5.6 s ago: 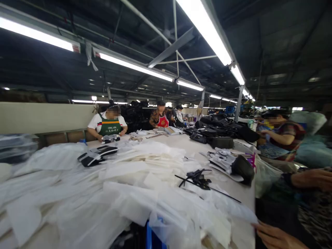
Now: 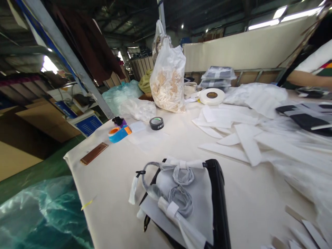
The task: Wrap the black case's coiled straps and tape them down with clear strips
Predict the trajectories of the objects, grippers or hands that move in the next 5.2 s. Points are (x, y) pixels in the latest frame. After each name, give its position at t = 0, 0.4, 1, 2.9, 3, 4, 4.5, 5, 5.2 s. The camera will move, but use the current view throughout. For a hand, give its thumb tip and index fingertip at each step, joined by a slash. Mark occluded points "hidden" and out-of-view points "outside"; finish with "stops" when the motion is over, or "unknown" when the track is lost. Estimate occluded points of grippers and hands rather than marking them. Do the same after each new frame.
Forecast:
black case with wrapped coiled straps: (186, 206) (186, 205) outside (180, 231) (180, 234) (183, 207) stops
right hand: (212, 198)/(207, 190) (223, 162)/(220, 158) outside outside outside unknown

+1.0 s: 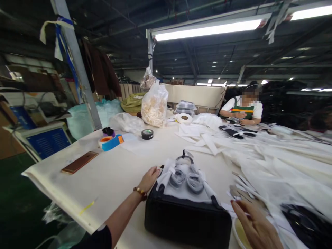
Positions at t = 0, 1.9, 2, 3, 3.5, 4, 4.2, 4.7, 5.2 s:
black case with wrapped coiled straps: (187, 204) (185, 199) (186, 198) (182, 188) stops
translucent white wrapping strip: hidden hidden hidden (278, 219) (278, 219) (286, 228) (286, 228) (286, 229) (286, 225)
left hand: (163, 167)/(163, 168) (162, 195)/(157, 186) (166, 197)/(164, 184) (187, 168)/(187, 170) stops
right hand: (230, 201)/(228, 201) (205, 202)/(211, 208) (204, 202)/(210, 207) unknown

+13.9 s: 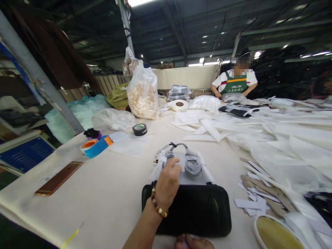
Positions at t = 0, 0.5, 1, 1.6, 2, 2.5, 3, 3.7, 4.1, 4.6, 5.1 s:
translucent white wrapping strip: (180, 159) (182, 169) (185, 172) (184, 173) (184, 172) (178, 169) (174, 164) (176, 173) (178, 177) (177, 180) (177, 181)
left hand: (175, 169)/(183, 174) (180, 177)/(184, 183) (182, 185)/(187, 186) (189, 189)/(193, 190) (182, 177)/(185, 179) (183, 176)/(178, 167) (172, 165)/(171, 167) (177, 184)/(182, 182) (184, 193)/(184, 199) (181, 185)/(181, 193) (180, 186)/(181, 193)

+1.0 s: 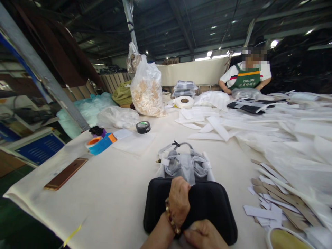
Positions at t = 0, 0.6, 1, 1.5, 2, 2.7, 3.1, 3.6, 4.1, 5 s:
translucent white wrapping strip: (188, 173) (187, 174) (187, 172) (181, 170) (176, 164) (178, 173) (181, 178) (179, 182) (179, 182) (182, 185)
left hand: (184, 187)/(190, 189) (192, 192)/(196, 193) (184, 179)/(188, 181) (186, 177)/(181, 168) (174, 166)/(173, 168) (179, 186)/(184, 184) (186, 196)/(186, 202) (184, 187)/(183, 195) (183, 188)/(184, 195) (184, 192)/(184, 195)
right hand: (184, 234)/(196, 246) (186, 219)/(183, 227) (182, 216)/(186, 224) (183, 217)/(186, 225) (182, 216)/(187, 225) (181, 212)/(187, 220) (182, 204)/(186, 220) (182, 209)/(185, 221) (184, 208)/(185, 211) unknown

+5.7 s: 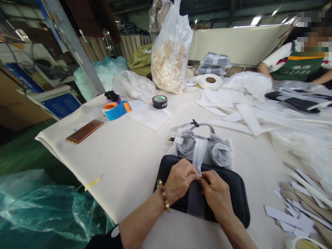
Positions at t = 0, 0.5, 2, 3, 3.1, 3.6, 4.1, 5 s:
left hand: (198, 171)/(197, 179) (201, 181)/(198, 188) (201, 204)/(202, 189) (202, 205)/(204, 190) stops
right hand: (199, 176)/(197, 179) (203, 173)/(201, 170) (206, 171)/(199, 169) (205, 168)/(201, 165) (206, 167)/(201, 165) (208, 167)/(199, 165) (206, 169)/(198, 168) (202, 177)/(196, 180)

